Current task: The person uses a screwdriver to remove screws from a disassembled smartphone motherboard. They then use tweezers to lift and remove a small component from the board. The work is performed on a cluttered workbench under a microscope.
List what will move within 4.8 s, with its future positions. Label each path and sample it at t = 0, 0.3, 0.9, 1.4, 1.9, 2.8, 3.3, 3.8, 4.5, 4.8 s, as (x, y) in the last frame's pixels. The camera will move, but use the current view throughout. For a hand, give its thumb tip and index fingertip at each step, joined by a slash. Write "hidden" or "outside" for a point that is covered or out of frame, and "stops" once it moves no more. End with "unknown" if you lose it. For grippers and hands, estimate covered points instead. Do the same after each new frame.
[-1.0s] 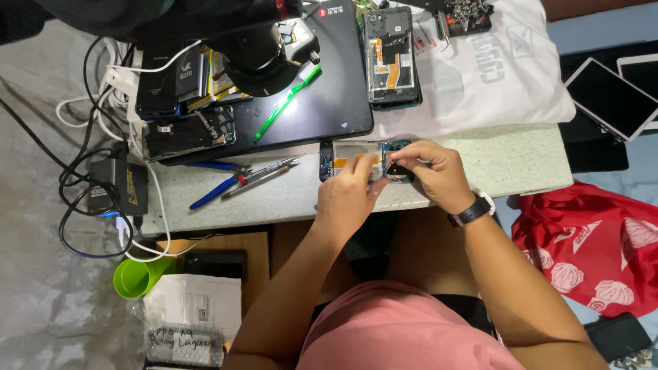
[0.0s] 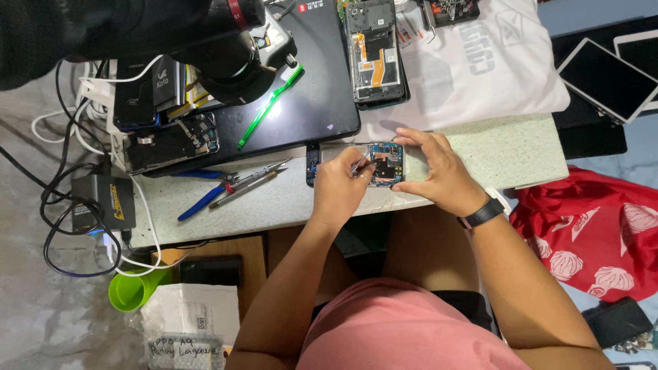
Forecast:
blue smartphone motherboard: (386, 164) (386, 164) (386, 164) (387, 162) (385, 163) (349, 137) (381, 152) (390, 145) (396, 140) (400, 142)
slim metal pry tool: (360, 168) (359, 169) (361, 165) (361, 160) (351, 161) (313, 182) (326, 167) (338, 174) (333, 178) (312, 195)
left hand: (372, 167)/(362, 165) (371, 167)/(362, 165) (373, 162)/(364, 160) (378, 162)/(366, 158) (375, 160)/(362, 160) (333, 148)/(320, 150) (365, 163)/(356, 153) (367, 172)/(363, 172) (361, 169)/(360, 167) (309, 177)/(335, 181)
right hand: (396, 192)/(400, 131) (395, 191)/(399, 134) (395, 190)/(398, 139) (395, 190)/(401, 146) (397, 189)/(397, 137) (400, 183)/(402, 166) (385, 154)/(385, 132) (390, 149)/(394, 134) (394, 144)/(400, 130) (397, 143)/(403, 132)

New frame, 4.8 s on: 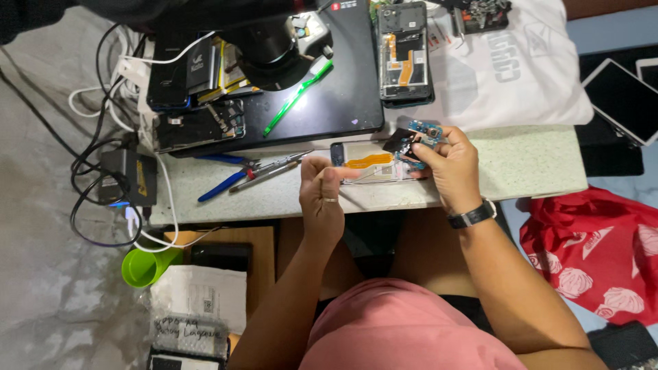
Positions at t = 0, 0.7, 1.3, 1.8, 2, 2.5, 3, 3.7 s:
blue smartphone motherboard: (419, 142) (420, 140) (418, 141) (412, 142) (413, 143) (411, 142) (439, 138) (415, 151)
slim metal pry tool: (340, 182) (378, 200) (406, 186) stops
left hand: (331, 169)/(354, 175) (386, 202)/(395, 189) (398, 170)/(402, 160) (396, 170)/(399, 164) (401, 171)/(400, 167) (401, 172)/(398, 169) (396, 161)/(395, 150) (398, 182)/(406, 169)
right hand: (417, 144)/(423, 133) (420, 143)/(425, 131) (419, 146)/(425, 133) (411, 152)/(419, 136) (411, 152)/(420, 135) (409, 151)/(417, 134) (439, 143)/(444, 124) (424, 154)/(424, 140)

